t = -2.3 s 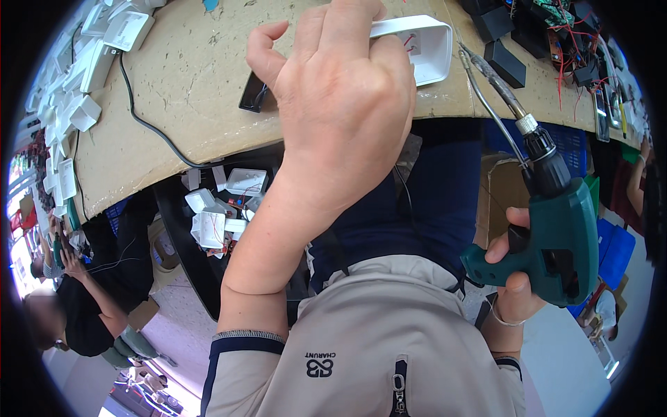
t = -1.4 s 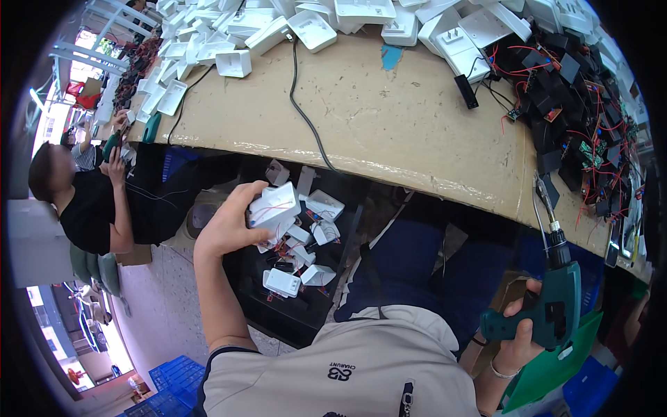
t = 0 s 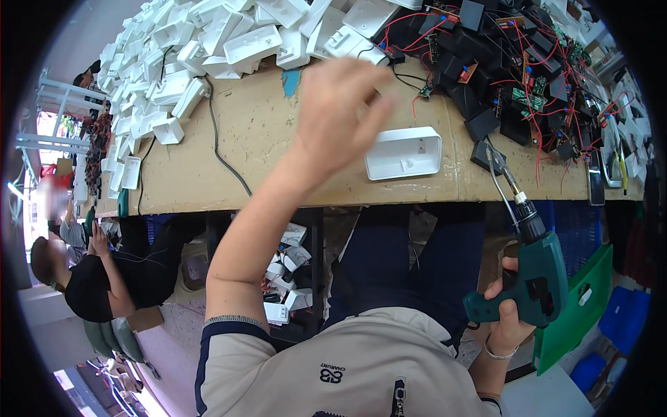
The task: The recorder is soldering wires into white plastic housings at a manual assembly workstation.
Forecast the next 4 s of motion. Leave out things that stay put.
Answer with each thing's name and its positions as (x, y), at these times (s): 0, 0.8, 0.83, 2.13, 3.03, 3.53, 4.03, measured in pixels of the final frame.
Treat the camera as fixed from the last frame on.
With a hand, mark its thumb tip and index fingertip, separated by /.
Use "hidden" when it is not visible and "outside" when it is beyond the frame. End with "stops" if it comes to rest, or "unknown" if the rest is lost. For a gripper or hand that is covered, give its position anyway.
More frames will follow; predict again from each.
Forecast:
green soldering gun: (540, 271) (545, 252) (544, 247) hidden hidden (524, 253) (498, 288)
white plastic housing: (403, 154) (403, 154) (403, 154) (403, 154) (403, 154) (413, 149) (416, 149)
black box with wired circuit board: hidden (323, 93) (308, 99) (421, 190) (418, 188) (411, 154) (414, 149)
left hand: (389, 96)/(387, 78) (253, 57)/(257, 45) (234, 63)/(237, 47) (402, 197)/(407, 192) (407, 191)/(406, 186) (404, 155)/(404, 148) (422, 141)/(418, 140)
right hand: (508, 300)/(527, 254) (520, 289)/(530, 237) (521, 287)/(529, 233) unknown

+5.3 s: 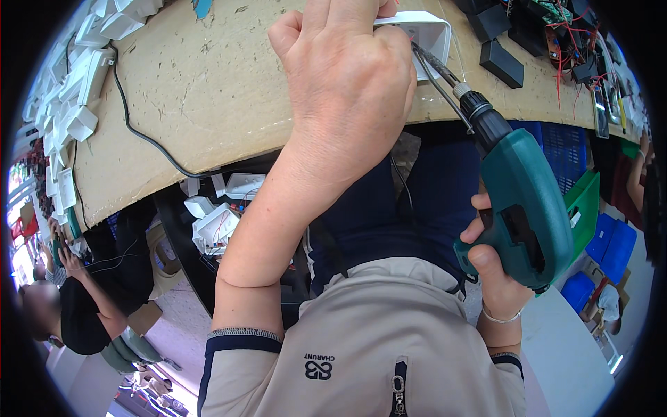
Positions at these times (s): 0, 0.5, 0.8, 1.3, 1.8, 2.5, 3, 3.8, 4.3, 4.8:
green soldering gun: (521, 193) (524, 194) (527, 198) (542, 216) (574, 182) (536, 93) (550, 100) (549, 204) (543, 182) (543, 183)
black box with wired circuit board: hidden hidden hidden hidden hidden hidden (442, 81) (417, 105) stops
left hand: (415, 33)/(411, 31) (415, 33)/(409, 29) (420, 47)/(412, 41) (418, 37)/(409, 36) (434, 46)/(426, 48) (419, 98)/(441, 83) (414, 90)/(423, 78) (395, 41)/(412, 26) (396, 32)/(411, 30) (396, 35)/(408, 30)
right hand: (468, 249)/(496, 191) (473, 255)/(505, 183) (477, 257)/(506, 183) (490, 269)/(520, 189) (556, 246)/(540, 146) (563, 147)/(483, 79) (567, 157)/(500, 78) (516, 258)/(519, 181) (504, 239)/(514, 167) (494, 236)/(510, 177)

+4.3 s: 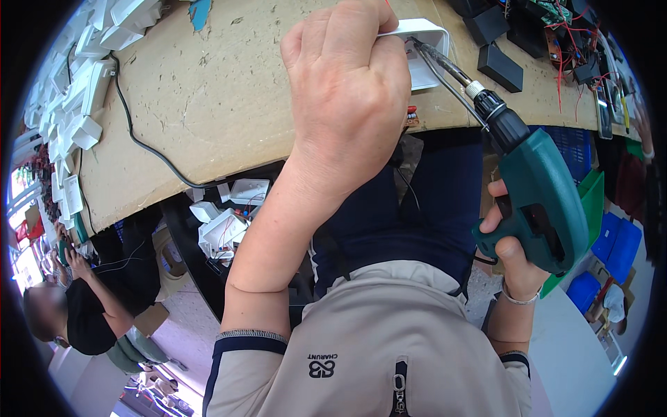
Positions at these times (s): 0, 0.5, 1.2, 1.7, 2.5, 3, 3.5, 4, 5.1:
green soldering gun: (542, 190) (542, 191) (538, 192) (535, 198) (547, 294) (588, 257) (574, 268) (550, 189) (540, 183)
white plastic housing: (412, 50) (412, 51) (413, 51) (389, 67) (347, 100) (196, 176) (226, 216) (405, 226) (413, 222)
black box with wired circuit board: (411, 116) (411, 116) (413, 117) hidden hidden (228, 221) (253, 255) (403, 279) (408, 277)
right hand: (500, 248)/(513, 173) (490, 245)/(509, 184) (487, 247)/(513, 176) (487, 253)/(515, 177) (513, 339)/(509, 269) (566, 316)/(571, 215) (546, 325)/(550, 207) (456, 236)/(515, 158) (456, 229)/(495, 162)

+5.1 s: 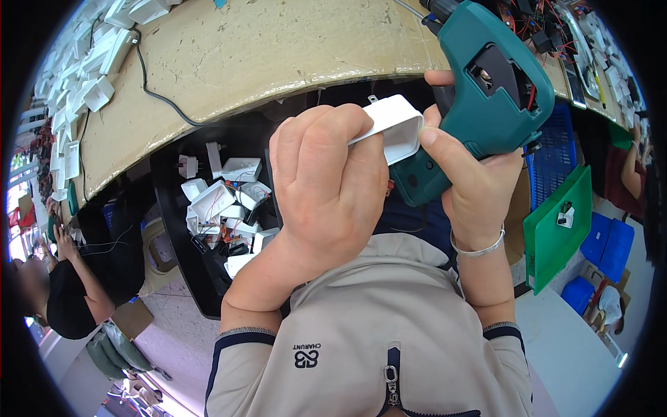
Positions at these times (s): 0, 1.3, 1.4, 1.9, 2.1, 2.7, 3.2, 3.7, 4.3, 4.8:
green soldering gun: (492, 81) (497, 117) (499, 116) (498, 112) (495, 111) (489, 109) (483, 108) (479, 108) (477, 106) (464, 96)
white plastic housing: (388, 128) (367, 144) (366, 143) (382, 141) (381, 141) (378, 144) (376, 143) (374, 143) (370, 149) (366, 150)
black box with wired circuit board: (390, 188) (377, 202) (376, 201) (379, 194) (386, 190) (379, 192) (376, 191) (374, 190) (375, 196) (369, 199)
left hand: (369, 146)/(378, 134) (367, 150)/(361, 137) (368, 150)/(361, 136) (377, 137)/(369, 103) (377, 142)/(367, 109) (369, 136)/(368, 113) (365, 128)/(367, 112) (370, 134)/(365, 112) (362, 130)/(361, 112) (360, 131)/(353, 107)
right hand: (429, 135)/(451, 75) (413, 177)/(456, 93) (414, 176)/(456, 93) (419, 162)/(464, 91) unknown

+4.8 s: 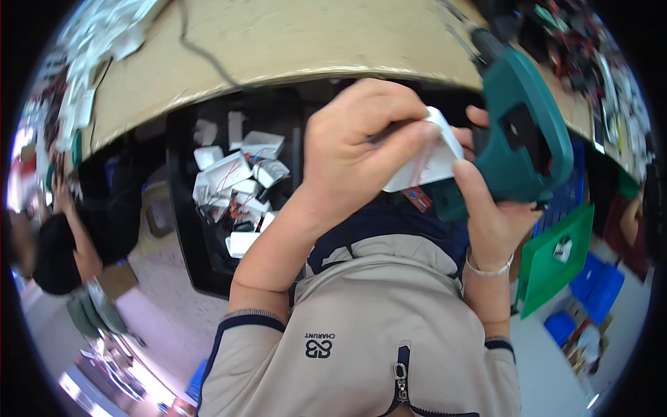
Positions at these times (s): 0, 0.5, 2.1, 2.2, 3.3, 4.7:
green soldering gun: (521, 127) (537, 157) (575, 187) (575, 190) (573, 171) (556, 92)
white plastic housing: (424, 151) (345, 180) hidden hidden hidden hidden
white plastic housing: hidden hidden (430, 25) (433, 28) (445, 20) (445, 20)
black box with wired circuit board: (418, 198) (351, 232) hidden hidden hidden hidden
left hand: (423, 132)/(423, 108) (344, 180)/(347, 148) (417, 55)/(423, 40) (421, 57)/(427, 44) unknown
right hand: (461, 164)/(498, 113) (483, 187)/(517, 120) (542, 201)/(560, 162) (542, 202)/(559, 164) (575, 174)/(549, 146) (544, 126)/(512, 74)

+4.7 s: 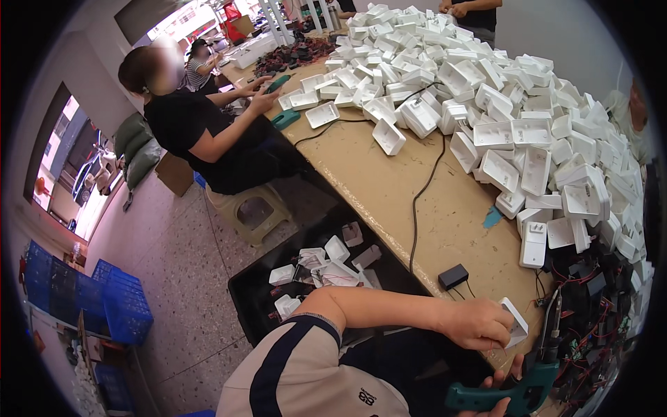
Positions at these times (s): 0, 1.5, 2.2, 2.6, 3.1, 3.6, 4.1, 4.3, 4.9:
green soldering gun: (532, 386) (534, 384) (534, 372) (533, 365) (526, 372) (525, 374) outside outside outside
black box with wired circuit board: (453, 276) (451, 272) (451, 284) (449, 281) (449, 291) (450, 285) stops
left hand: (494, 347)/(501, 343) (498, 333)/(499, 329) (497, 347)/(499, 342) (497, 337)/(496, 333) (493, 348)/(491, 344) (494, 333)/(498, 329) (495, 328)/(495, 326) (497, 326)/(498, 323) (498, 325)/(498, 321)
right hand: (507, 399)/(519, 366) (516, 391)/(533, 363) (519, 378)/(531, 352) (518, 375)/(528, 348) (509, 378)/(522, 352) (505, 381)/(529, 356) outside/(497, 410) outside outside/(473, 409)

